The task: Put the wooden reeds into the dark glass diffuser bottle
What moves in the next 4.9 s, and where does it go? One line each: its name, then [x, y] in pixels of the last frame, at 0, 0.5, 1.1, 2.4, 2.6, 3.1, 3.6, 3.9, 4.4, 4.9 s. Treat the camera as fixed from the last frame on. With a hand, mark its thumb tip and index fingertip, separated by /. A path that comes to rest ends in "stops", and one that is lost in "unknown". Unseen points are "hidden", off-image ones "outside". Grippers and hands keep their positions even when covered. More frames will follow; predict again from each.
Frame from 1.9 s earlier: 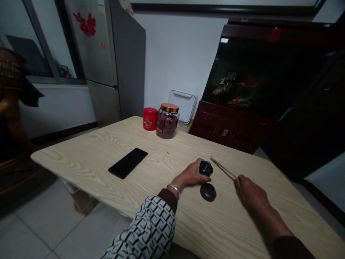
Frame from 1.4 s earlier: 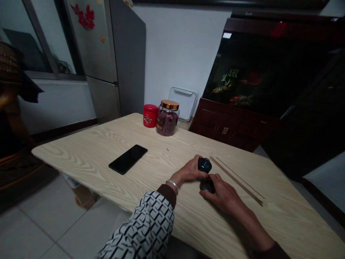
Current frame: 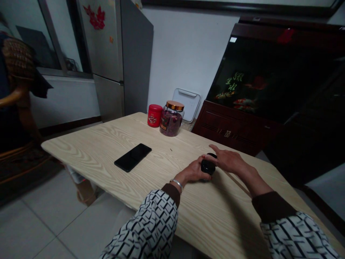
dark glass diffuser bottle: [208, 168] [208, 167] [207, 167] [224, 177] [224, 177] [224, 177] [214, 168] [212, 167] [213, 166] hidden
round dark bottle cap: [211, 157] [213, 159] [213, 159] [240, 167] [240, 167] [221, 160] [218, 159] [215, 158] stops
left hand: [212, 180]/[209, 163] [213, 180]/[209, 163] [212, 179]/[209, 162] [222, 77]/[216, 118] [216, 105]/[209, 136] [213, 168]/[208, 157] [215, 175]/[210, 162] stops
right hand: [206, 154]/[211, 147] [218, 150]/[218, 142] [210, 163]/[208, 154] outside/[316, 138] [304, 130]/[281, 159] [214, 156]/[219, 158] [213, 165]/[208, 146] [210, 163]/[209, 152] [212, 164]/[208, 154] [208, 162]/[209, 148]

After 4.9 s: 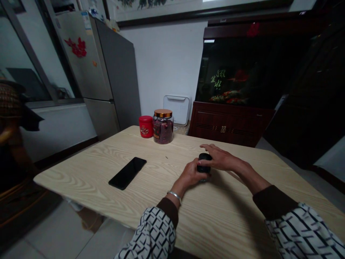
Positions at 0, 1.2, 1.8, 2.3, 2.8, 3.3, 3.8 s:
round dark bottle cap: [205, 158] [223, 162] [216, 186] stops
thin wooden reed: hidden hidden hidden [238, 172] [246, 137] [221, 134] [207, 143]
right hand: [200, 164]/[200, 149] [217, 164]/[223, 156] [227, 175]/[228, 173] [244, 173]/[242, 176] [241, 143]/[241, 143] [217, 140]/[219, 138] [213, 149]/[214, 150]

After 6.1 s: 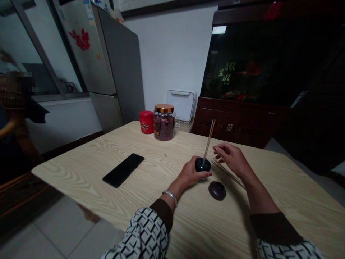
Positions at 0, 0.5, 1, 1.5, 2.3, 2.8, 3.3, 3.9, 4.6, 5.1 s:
thin wooden reed: hidden [228, 173] [238, 165] [247, 134] [215, 137] [215, 137] [215, 137] [215, 137] [215, 137] hidden
thin wooden reed: hidden hidden hidden hidden hidden [230, 175] [235, 161] [243, 133] [212, 137] hidden
right hand: [215, 149]/[215, 151] [230, 174]/[229, 173] [235, 151]/[235, 152] [245, 134]/[246, 135] [216, 155]/[216, 156] [230, 175]/[230, 174] unknown

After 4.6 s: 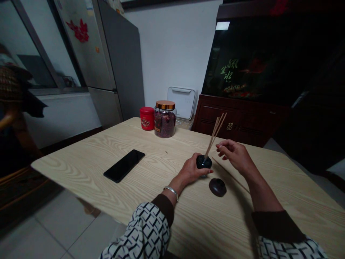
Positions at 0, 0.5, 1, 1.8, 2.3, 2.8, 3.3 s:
thin wooden reed: hidden [228, 173] [239, 172] [234, 133] [216, 134] hidden hidden
thin wooden reed: hidden hidden hidden [232, 179] [232, 179] [229, 176] [247, 136]
right hand: [218, 146]/[218, 148] [229, 173]/[228, 172] [234, 164]/[236, 166] [231, 135]/[234, 136] [218, 153]/[219, 154] [229, 177]/[229, 176] [248, 136]/[253, 133]

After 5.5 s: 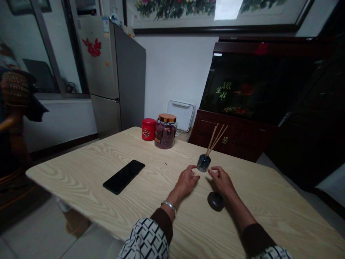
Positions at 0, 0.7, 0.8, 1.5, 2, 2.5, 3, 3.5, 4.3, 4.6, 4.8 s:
dark glass diffuser bottle: [203, 163] [203, 163] [203, 163] [203, 163] [200, 171] stops
round dark bottle cap: [216, 201] [216, 201] [216, 201] [216, 201] [216, 201] [216, 201] [216, 201] [215, 162] [203, 164] stops
bunch of wooden reeds: [215, 142] [215, 142] [215, 142] [215, 142] [214, 147] [239, 138] [231, 189] [230, 194] stops
left hand: [199, 178]/[198, 168] [211, 126]/[203, 92] [207, 140]/[202, 106] [201, 161]/[200, 153] [206, 180]/[198, 161] [208, 182]/[201, 168] stops
right hand: [209, 170]/[210, 168] [310, 128]/[304, 91] [295, 141]/[287, 106] [213, 160]/[214, 155] [202, 165]/[201, 160] [235, 147]/[232, 152] [230, 193]/[229, 190] [213, 166]/[214, 155] [199, 166]/[201, 160] [196, 162]/[204, 156] [202, 154]/[201, 145]

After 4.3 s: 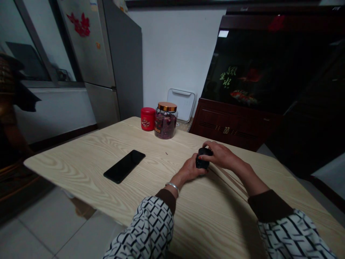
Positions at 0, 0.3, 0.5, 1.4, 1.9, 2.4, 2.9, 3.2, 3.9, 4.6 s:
dark glass diffuser bottle: [202, 163] [202, 163] [202, 163] [201, 164] [203, 163] [211, 173] [211, 173] [211, 173] [203, 163] [202, 164]
round dark bottle cap: [205, 153] [204, 152] [206, 153] [205, 155] [206, 154] [215, 160] [215, 160] [215, 160] [204, 153] [204, 153]
left hand: [207, 172]/[203, 158] [207, 172]/[204, 159] [208, 172]/[203, 158] [208, 172]/[204, 158] [209, 175]/[204, 157] [203, 157]/[191, 169] [189, 104]/[192, 139] [190, 123]/[190, 152] [210, 171]/[203, 160] [208, 172]/[203, 160]
right hand: [201, 156]/[203, 149] [198, 152]/[206, 145] [204, 144]/[204, 135] [204, 161]/[201, 146] [203, 159]/[201, 150] [242, 156]/[235, 174] [320, 111]/[283, 146] [288, 128]/[265, 157] [199, 156]/[204, 153] [200, 159]/[203, 147]

